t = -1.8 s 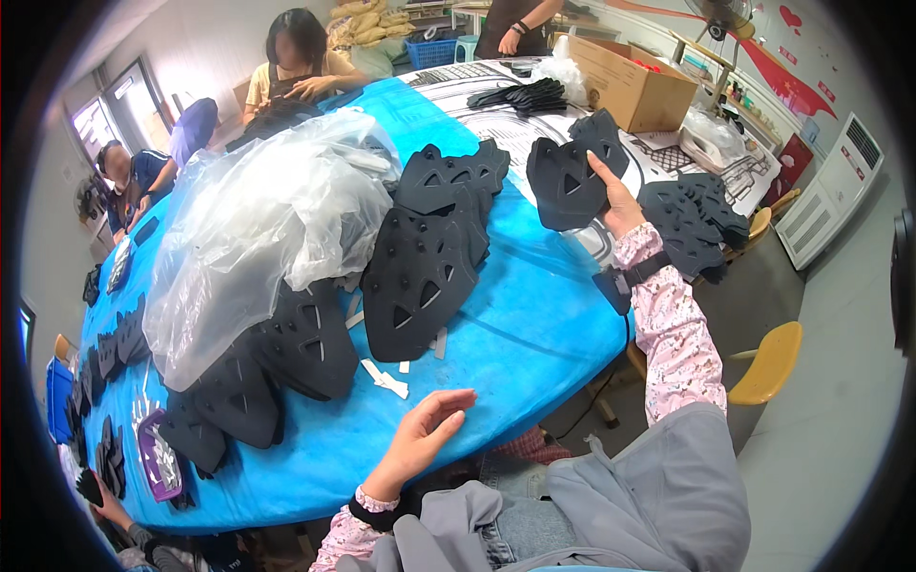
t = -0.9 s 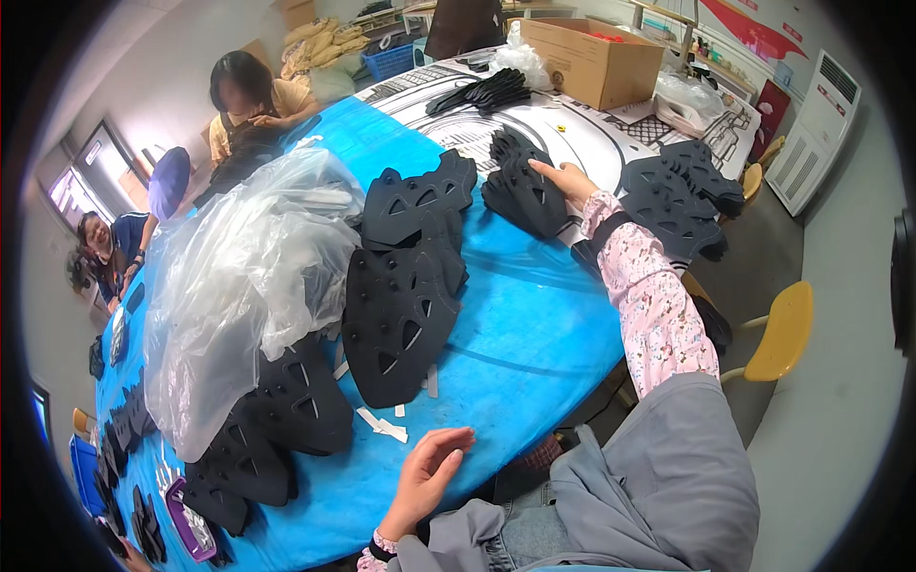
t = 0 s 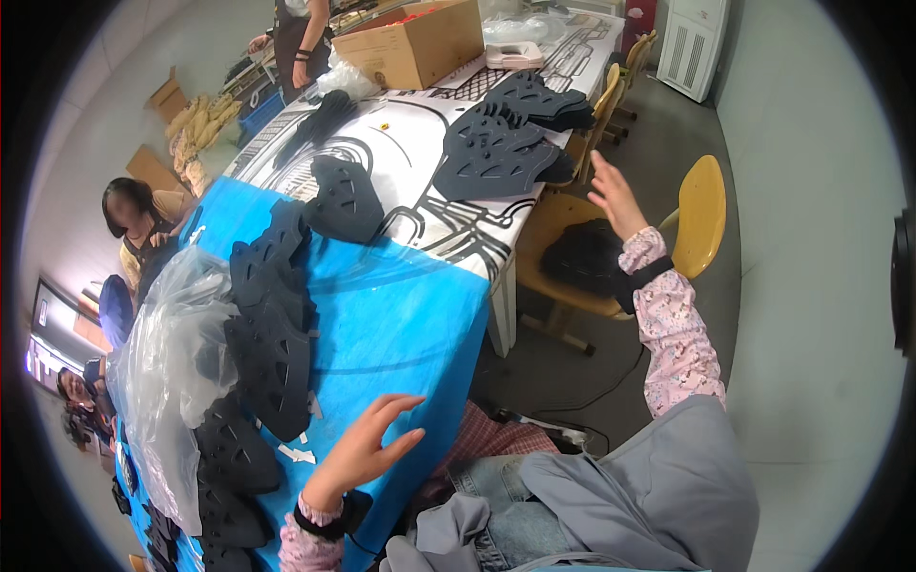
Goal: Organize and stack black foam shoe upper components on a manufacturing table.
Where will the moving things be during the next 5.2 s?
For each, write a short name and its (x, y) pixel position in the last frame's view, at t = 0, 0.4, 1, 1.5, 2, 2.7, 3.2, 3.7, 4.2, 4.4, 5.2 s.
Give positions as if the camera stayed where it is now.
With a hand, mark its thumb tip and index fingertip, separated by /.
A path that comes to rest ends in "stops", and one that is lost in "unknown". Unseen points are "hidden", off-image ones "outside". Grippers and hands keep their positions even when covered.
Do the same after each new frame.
stack of black foam shoe uppers: (494, 154) (513, 152) (478, 150) (461, 178) (384, 292) (382, 327) (380, 335) (397, 351) (389, 344) (388, 343) (395, 348)
left hand: (421, 434)/(423, 399) (491, 288)/(492, 261) (473, 216)/(438, 181) (456, 220)/(400, 171) (374, 352)/(310, 272) (379, 396)/(329, 329) (382, 398)/(323, 325) (385, 412)/(333, 357) (386, 415)/(334, 358) (385, 413)/(332, 357) (386, 413)/(326, 361)
right hand: (598, 155)/(590, 160) (534, 131)/(547, 149) (502, 185)/(519, 137) (507, 199)/(496, 153) (468, 296)/(421, 258) (460, 324)/(449, 233) (467, 279)/(434, 274) (523, 302)/(480, 285) (496, 302)/(455, 290) (501, 299)/(471, 314) (524, 276)/(473, 279)

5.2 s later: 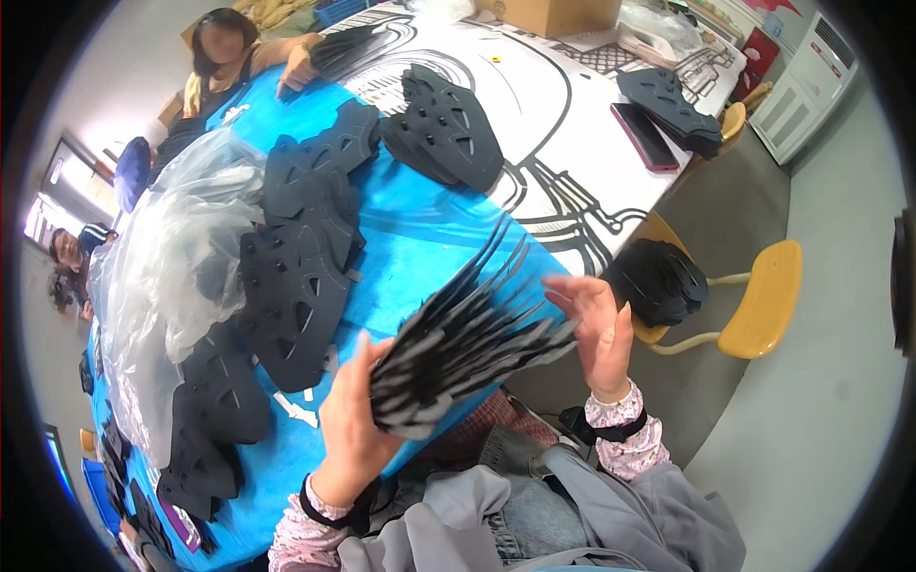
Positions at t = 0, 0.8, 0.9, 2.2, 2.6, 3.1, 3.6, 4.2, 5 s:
stack of black foam shoe uppers: (465, 343) (414, 271) stops
stack of black foam shoe uppers: (671, 110) (671, 110) (671, 110) (656, 99) (650, 41) (530, 94) stops
stack of black foam shoe uppers: (643, 283) (643, 283) (643, 283) (643, 283) (643, 283) (643, 283) (643, 283) (636, 274) (703, 271)
left hand: (417, 399)/(369, 333) (372, 310)/(376, 295) (369, 328)/(360, 301) (384, 381)/(348, 343) (386, 379)/(353, 340) (377, 374)/(352, 338) (352, 385)/(340, 350) (344, 382)/(329, 349) (365, 385)/(344, 350)
right hand: (624, 302)/(564, 280) (498, 256)/(519, 206) (539, 256)/(557, 220) (685, 104)/(688, 121) (680, 60)/(682, 74) (543, 95)/(551, 115) (662, 303)/(664, 305) (638, 289)/(638, 299) (704, 308)/(692, 286)

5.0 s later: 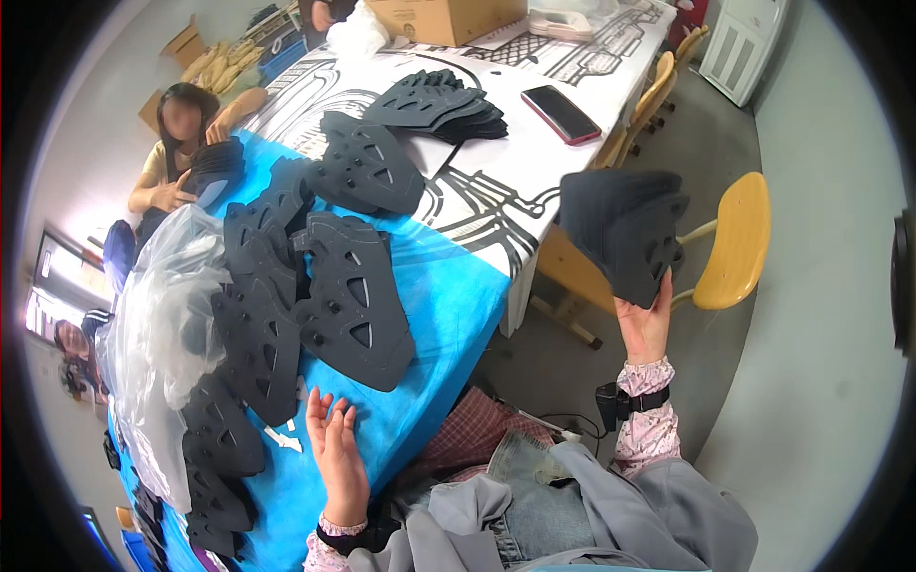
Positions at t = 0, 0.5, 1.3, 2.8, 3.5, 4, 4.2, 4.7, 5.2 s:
stack of black foam shoe uppers: (624, 232) (491, 257) (440, 263) (446, 248) (463, 255) (462, 244) (461, 245) (466, 240) (479, 230)
stack of black foam shoe uppers: (651, 248) (651, 248) (651, 248) (649, 234) (635, 156) (495, 158) stops
left hand: (335, 409)/(317, 381) (508, 392)/(493, 321) (500, 323)/(485, 251) (502, 335)/(489, 258) (493, 323)/(473, 259) (495, 314)/(489, 262) (494, 310)/(491, 261) (499, 307)/(488, 252) (427, 405)/(374, 363)
right hand: (667, 269)/(649, 250) (594, 257)/(583, 243) (523, 330)/(508, 309) (668, 242)/(661, 244) (685, 206)/(671, 189) (539, 155)/(517, 182) (602, 172)/(592, 177) (621, 194)/(601, 170) (612, 244)/(598, 215)

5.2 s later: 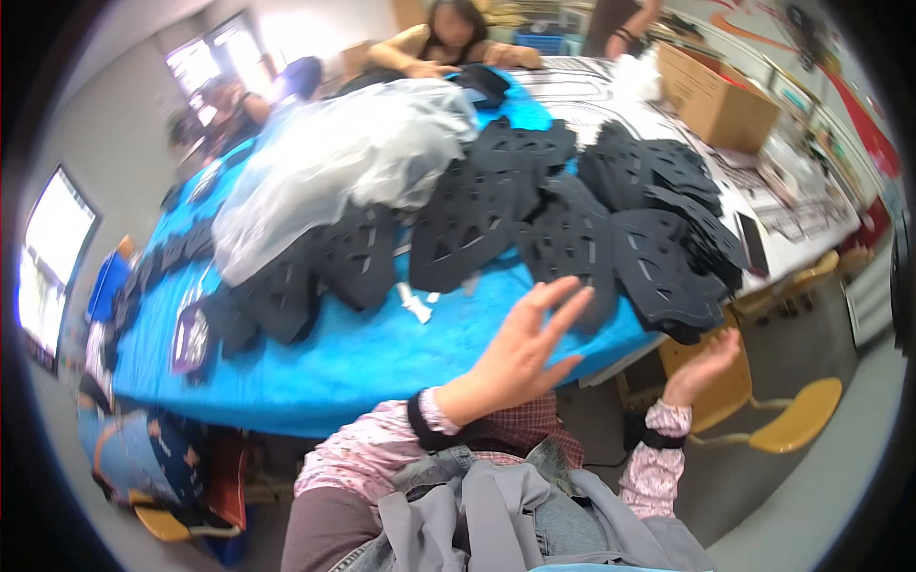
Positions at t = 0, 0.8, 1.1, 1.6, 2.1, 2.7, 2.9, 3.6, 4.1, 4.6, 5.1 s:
large translucent plastic bag: (343, 160) (307, 139) (292, 125) (366, 96) (370, 78) (358, 107) (357, 115) (362, 109) stops
left hand: (569, 355)/(580, 291) (255, 89)/(242, 67) (226, 48)/(227, 20) (230, 187)/(188, 135) (377, 126)/(371, 73) (341, 136)/(346, 116) (333, 133)/(337, 110) (220, 327)/(222, 309) (195, 341)/(193, 321) (225, 261)/(228, 241) (248, 239)/(256, 212)
right hand: (731, 346)/(729, 324) (432, 337)/(421, 294) (338, 212)/(318, 207) (381, 117)/(382, 86) (381, 70)/(384, 65) (392, 88)/(381, 68) (383, 115)/(389, 104) (202, 260)/(198, 288) (235, 412)/(203, 438) (470, 345)/(463, 328) (471, 350)/(464, 335)

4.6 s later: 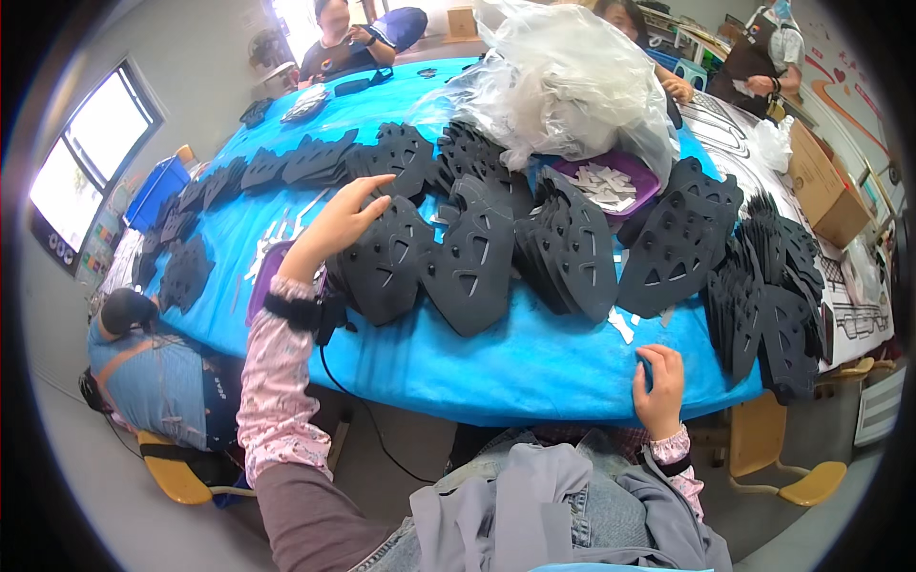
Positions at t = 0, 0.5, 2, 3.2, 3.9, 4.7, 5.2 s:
left hand: (385, 204)/(387, 180) (438, 190)/(449, 160) (512, 358)/(501, 360) (510, 357)/(500, 358) (506, 354)/(495, 356) (490, 354)/(477, 353) (486, 358)/(476, 358)
right hand: (641, 366)/(641, 351) (640, 371)/(639, 357) (626, 305)/(648, 266) (689, 246)/(728, 201) (716, 327)/(738, 302) (815, 338)/(814, 340) (799, 278)/(799, 276)

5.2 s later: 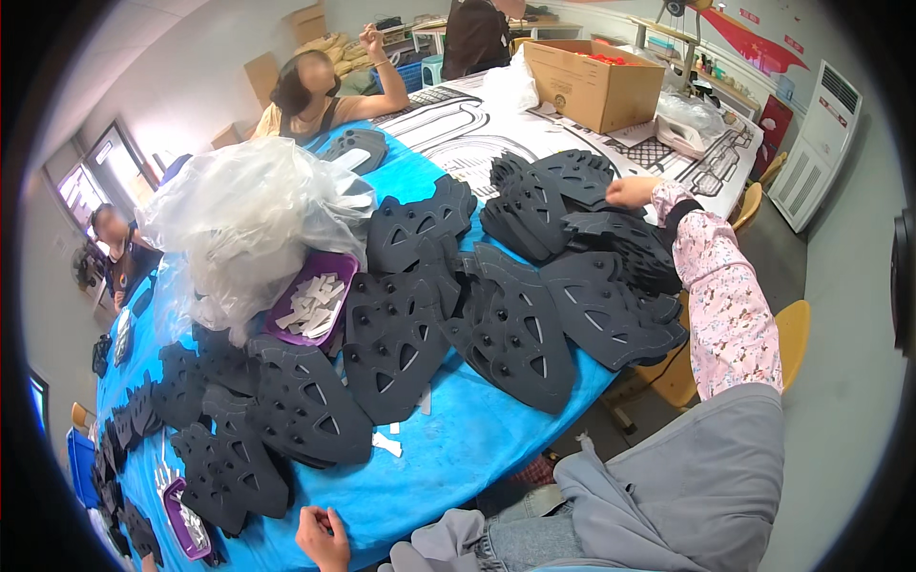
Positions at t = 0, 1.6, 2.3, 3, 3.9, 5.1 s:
left hand: (329, 509)/(325, 512) (326, 510)/(321, 512) (327, 513)/(325, 520) (332, 511)/(329, 519) (331, 502)/(329, 512) (600, 361)/(612, 318)
right hand: (606, 200)/(606, 195) (604, 174)/(604, 170) (584, 190)/(581, 179) (483, 189)/(477, 179) (615, 176)/(627, 192) (582, 286)/(597, 280)

